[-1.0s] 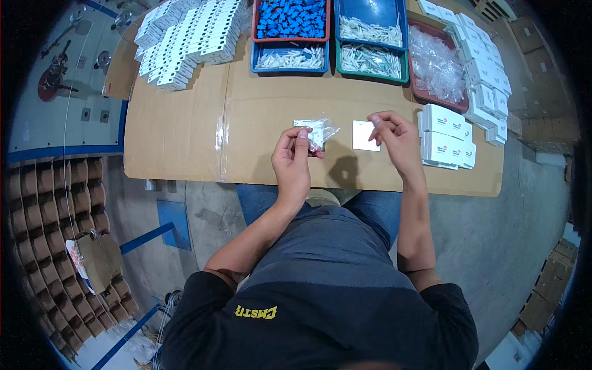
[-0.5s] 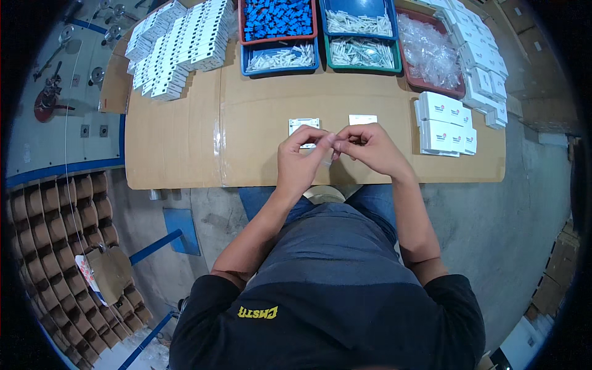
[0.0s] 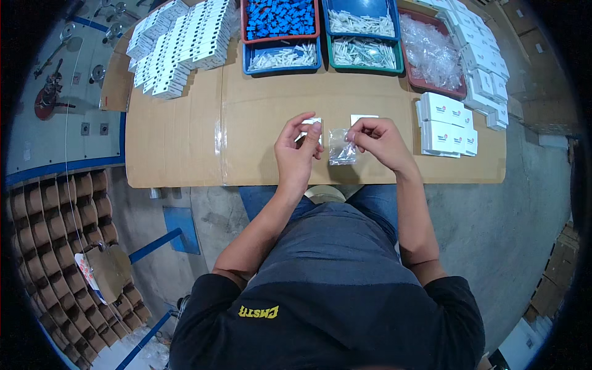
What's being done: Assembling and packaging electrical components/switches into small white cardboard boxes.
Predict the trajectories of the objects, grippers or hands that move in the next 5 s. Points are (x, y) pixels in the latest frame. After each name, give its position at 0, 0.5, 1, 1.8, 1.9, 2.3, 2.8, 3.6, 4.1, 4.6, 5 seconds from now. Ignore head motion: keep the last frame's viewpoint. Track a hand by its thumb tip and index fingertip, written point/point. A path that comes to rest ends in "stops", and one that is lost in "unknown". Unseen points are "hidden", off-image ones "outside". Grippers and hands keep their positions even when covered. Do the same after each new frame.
small clear plastic bag: (341, 147) (324, 137) (310, 126) (325, 136) (326, 136) (327, 138) (323, 135) (324, 137) (321, 143) (319, 142) (316, 144)
left hand: (317, 124)/(318, 121) (315, 123)/(319, 127) (290, 119)/(298, 120) (326, 144)/(323, 139) (326, 143)/(322, 140) (322, 139)/(319, 140) (311, 128)/(323, 124) (309, 129)/(308, 122) (329, 154)/(327, 130) stops
right hand: (349, 135)/(345, 137) (334, 141)/(329, 148) (323, 140)/(318, 141) (332, 137)/(329, 137) (332, 138)/(329, 138) (333, 137)/(335, 132) (333, 144)/(328, 135) (337, 135)/(342, 130) (334, 141)/(337, 139) (337, 147)/(327, 139) (325, 152)/(320, 140)

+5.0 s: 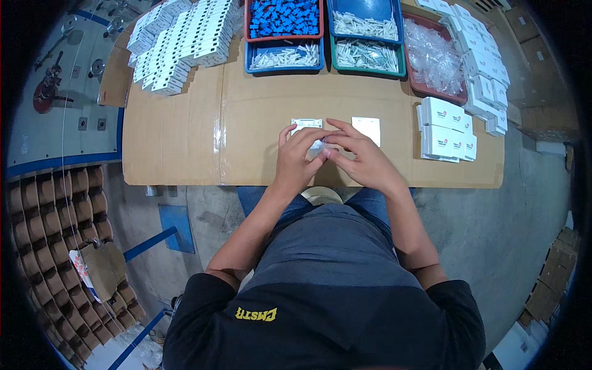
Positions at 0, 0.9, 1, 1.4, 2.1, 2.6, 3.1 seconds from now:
small clear plastic bag: (318, 146) (317, 142) (317, 144) (316, 146) (311, 139) (310, 131) (307, 132)
left hand: (328, 154)/(328, 135) (328, 149)/(320, 132) (329, 151)/(322, 134) (326, 153)/(320, 138) (320, 143)/(315, 130) (318, 134)/(314, 122) (317, 134)/(312, 122)
right hand: (327, 154)/(323, 142) (348, 153)/(348, 142) (356, 148)/(358, 138) (391, 64)/(395, 58) (379, 25)/(381, 23) (372, 32)/(373, 31) (373, 30)/(375, 29)

